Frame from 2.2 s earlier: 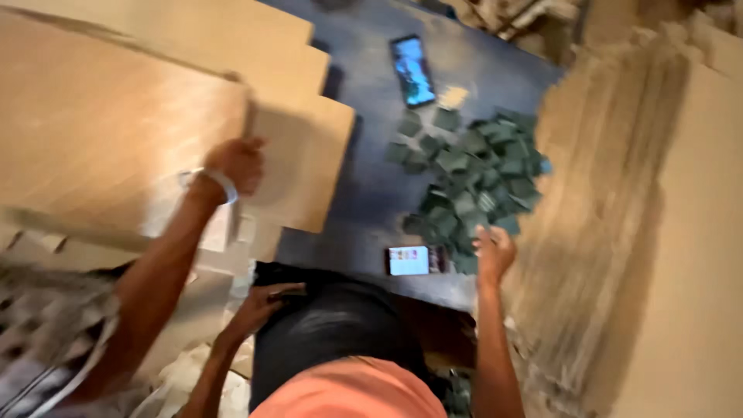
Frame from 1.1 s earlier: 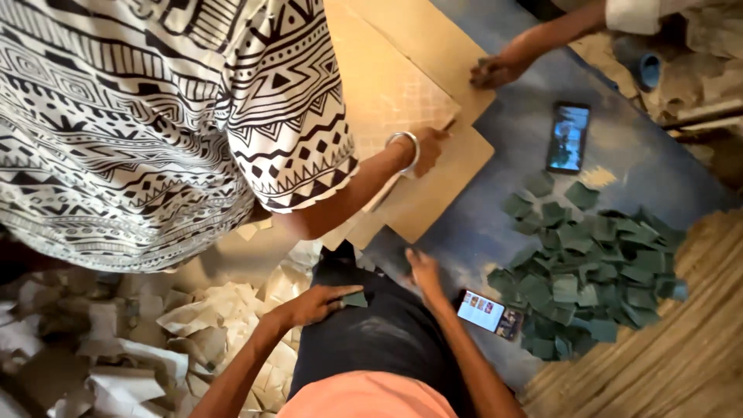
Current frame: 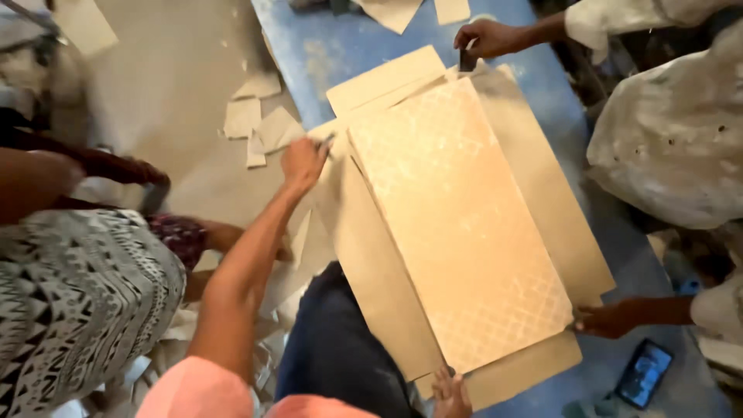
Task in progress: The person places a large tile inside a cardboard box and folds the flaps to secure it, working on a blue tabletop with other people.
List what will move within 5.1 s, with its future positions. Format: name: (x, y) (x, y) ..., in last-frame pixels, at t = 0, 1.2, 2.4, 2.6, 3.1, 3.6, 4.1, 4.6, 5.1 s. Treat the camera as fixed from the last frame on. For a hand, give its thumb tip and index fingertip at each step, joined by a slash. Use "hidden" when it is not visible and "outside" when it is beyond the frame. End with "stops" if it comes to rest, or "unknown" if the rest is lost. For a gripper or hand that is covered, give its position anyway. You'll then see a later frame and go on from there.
cardboard box blank with yellow outside: (459, 226) (443, 212) (429, 223) (430, 226) (452, 222) (462, 235) (472, 231) (705, 273) (705, 273)
cardboard box blank with yellow outside: outside outside outside outside outside outside outside outside (531, 257)
dark green corner protector: (327, 142) (343, 128) hidden hidden hidden hidden hidden hidden hidden
left hand: (332, 144)/(319, 154) (355, 124)/(340, 124) (350, 138)/(333, 132) (351, 143)/(338, 140) (371, 117)/(363, 122) (420, 287)/(435, 284) (421, 283)/(437, 274) outside (407, 275)/(396, 281)

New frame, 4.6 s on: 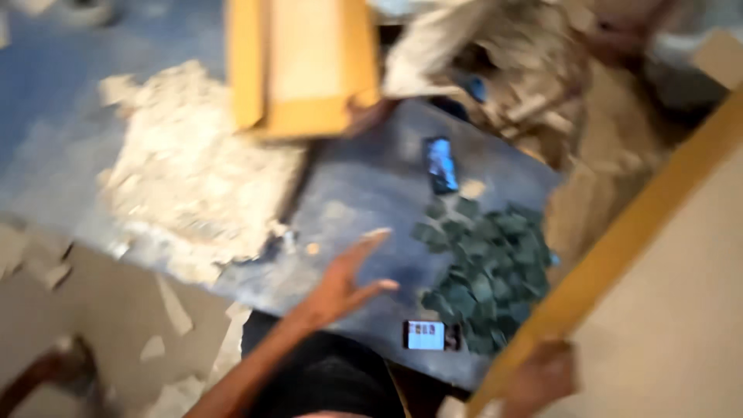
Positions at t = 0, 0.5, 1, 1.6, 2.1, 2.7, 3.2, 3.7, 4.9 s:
cardboard box blank with yellow outside: (650, 290) (230, 148) (180, 168) (192, 166) (179, 164) (230, 164) stops
dark green corner protector: hidden hidden hidden hidden hidden (490, 302) (491, 305) (459, 295) (141, 252)
dark green corner protector: hidden hidden hidden hidden hidden hidden hidden (475, 309) (353, 300)
left hand: (389, 289)/(381, 233) (182, 251)/(183, 265) (155, 254)/(112, 263) (223, 265)/(164, 240) (219, 277)/(174, 258) (294, 358)/(276, 339) (369, 344)/(361, 318) (463, 296)/(463, 285) (136, 256)/(143, 257)
right hand: (553, 336)/(544, 348) (243, 304)/(245, 278) (228, 237)/(236, 210) (351, 257)/(374, 244) (354, 275)/(357, 271) (472, 299)/(479, 295) (481, 302)/(480, 318) (476, 305)/(460, 317) (353, 297)/(358, 294)

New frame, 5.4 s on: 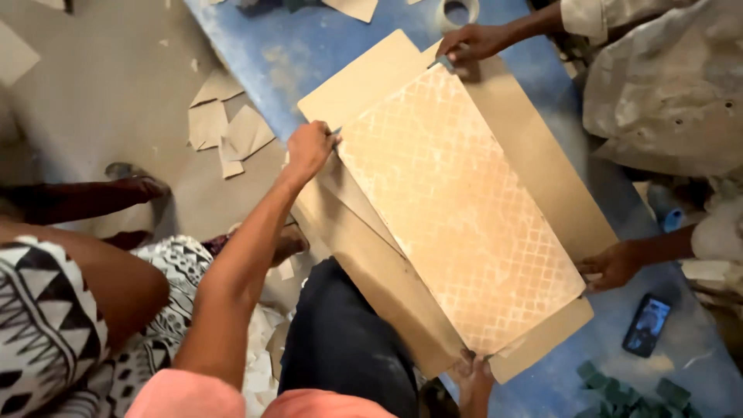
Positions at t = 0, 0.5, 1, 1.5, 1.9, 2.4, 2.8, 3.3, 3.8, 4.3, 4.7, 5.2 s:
cardboard box blank with yellow outside: (453, 209) (453, 209) (453, 209) (449, 211) (450, 215) (454, 217) (451, 217) (440, 225) (439, 209) (464, 218) (522, 253) (671, 211)
dark green corner protector: (334, 134) (335, 134) (332, 139) (327, 144) (323, 145) hidden hidden hidden hidden hidden hidden hidden
left hand: (338, 136)/(329, 138) (338, 138)/(329, 142) (335, 142)/(331, 149) (324, 145)/(325, 145) (321, 145)/(311, 126) (345, 157)/(348, 137) (340, 151)/(323, 157) (342, 152)/(324, 148) (334, 179)/(314, 144) (410, 273)/(430, 263) (445, 296)/(468, 274) (499, 404)/(514, 384)
right hand: (484, 355)/(474, 348) (481, 354)/(475, 350) (482, 356)/(476, 352) (478, 354)/(472, 349) (476, 354)/(484, 355) (472, 342)/(484, 337) (484, 348)/(471, 340) (484, 348)/(471, 347) (484, 354)/(484, 343) (510, 382)/(502, 365) outside outside

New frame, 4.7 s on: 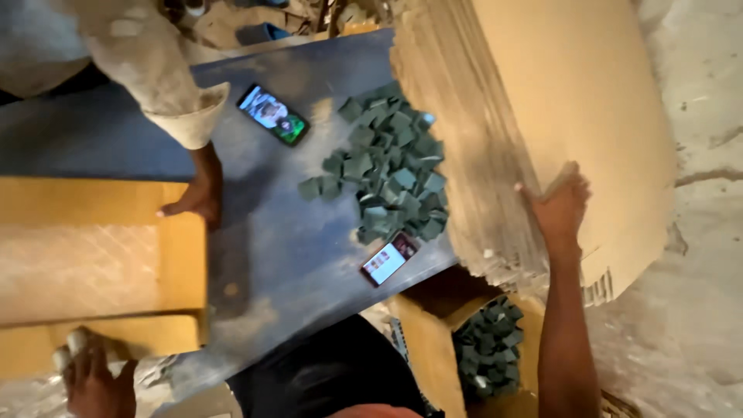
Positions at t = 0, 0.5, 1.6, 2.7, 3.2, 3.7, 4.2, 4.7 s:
cardboard box blank with yellow outside: (81, 273) outside outside hidden hidden hidden hidden hidden
cardboard box blank with yellow outside: (580, 128) (605, 111) outside (63, 341) (74, 299) stops
dark green corner protector: hidden hidden hidden hidden (323, 180) (330, 209) (319, 302) (318, 365)
dark green corner protector: hidden hidden hidden hidden hidden hidden (334, 287) (349, 315)
left hand: (135, 361)/(99, 340) (279, 319)/(263, 296) outside (188, 384)/(120, 412) (263, 396)/(218, 417) (313, 387)/(294, 384) (319, 307)/(305, 294) (308, 376)/(303, 358)
right hand: (514, 184)/(572, 164) (564, 180)/(563, 177) (151, 370)/(123, 343) (289, 279)/(286, 267) (318, 193)/(324, 167) (328, 209)/(325, 203) (328, 291)/(321, 293) (347, 326)/(340, 320)

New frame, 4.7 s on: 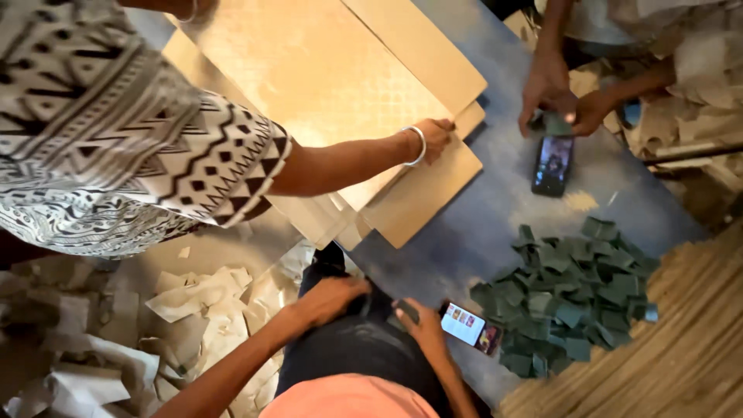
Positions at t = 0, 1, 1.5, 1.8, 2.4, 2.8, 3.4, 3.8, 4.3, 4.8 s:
cardboard box blank with yellow outside: (331, 99) (331, 99) (331, 99) (331, 99) (313, 68) (297, 63) (330, 99) (322, 100) (311, 103) (317, 101)
dark green corner protector: (362, 300) (172, 14) (202, 36) (210, 43) (190, 23) (177, 21) hidden hidden hidden hidden
dark green corner protector: (406, 310) (390, 230) (390, 239) (395, 240) (401, 233) (393, 236) hidden hidden hidden hidden
left hand: (351, 294)/(363, 283) (173, 14)/(173, 22) (200, 34)/(203, 51) (207, 36)/(213, 59) (189, 21)/(183, 33) (172, 18)/(160, 22) (195, 47)/(200, 12) (200, 38)/(194, 18) (195, 37)/(191, 48) (206, 49)/(194, 41)
right hand: (398, 312)/(398, 303) (397, 218)/(394, 222) (392, 233)/(395, 233) (398, 234)/(400, 230) (399, 230)/(404, 237) (394, 246)/(402, 242) (355, 220)/(388, 212) (376, 211)/(388, 209) (378, 217)/(375, 221) (387, 216)/(377, 218)

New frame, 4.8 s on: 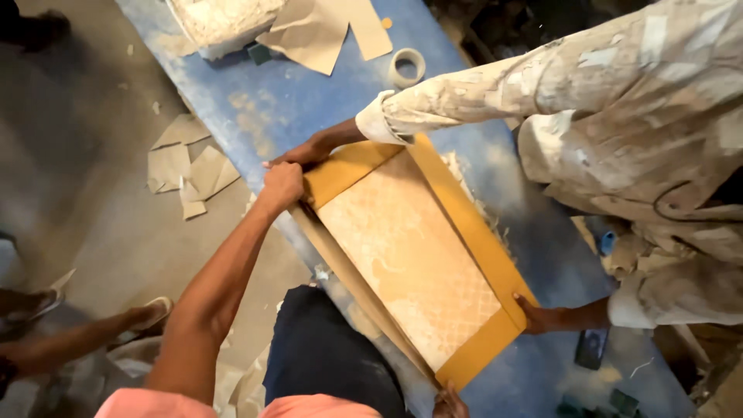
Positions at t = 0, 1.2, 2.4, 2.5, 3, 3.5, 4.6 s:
cardboard box blank with yellow outside: (409, 261) (480, 249) (724, 162) (724, 162) hidden hidden hidden
cardboard box blank with yellow outside: hidden outside (621, 403) (514, 357) (397, 246) (451, 284) (593, 415)
left hand: (311, 198)/(297, 183) (386, 309)/(417, 296) (459, 361)/(430, 320) (405, 337)/(379, 310) (346, 301)/(310, 290) (380, 339)/(348, 297) outside
right hand: (454, 376)/(446, 380) outside (467, 402)/(472, 379) (425, 387)/(427, 362) (428, 332)/(444, 303) (431, 348)/(445, 321) (548, 392)/(547, 393)

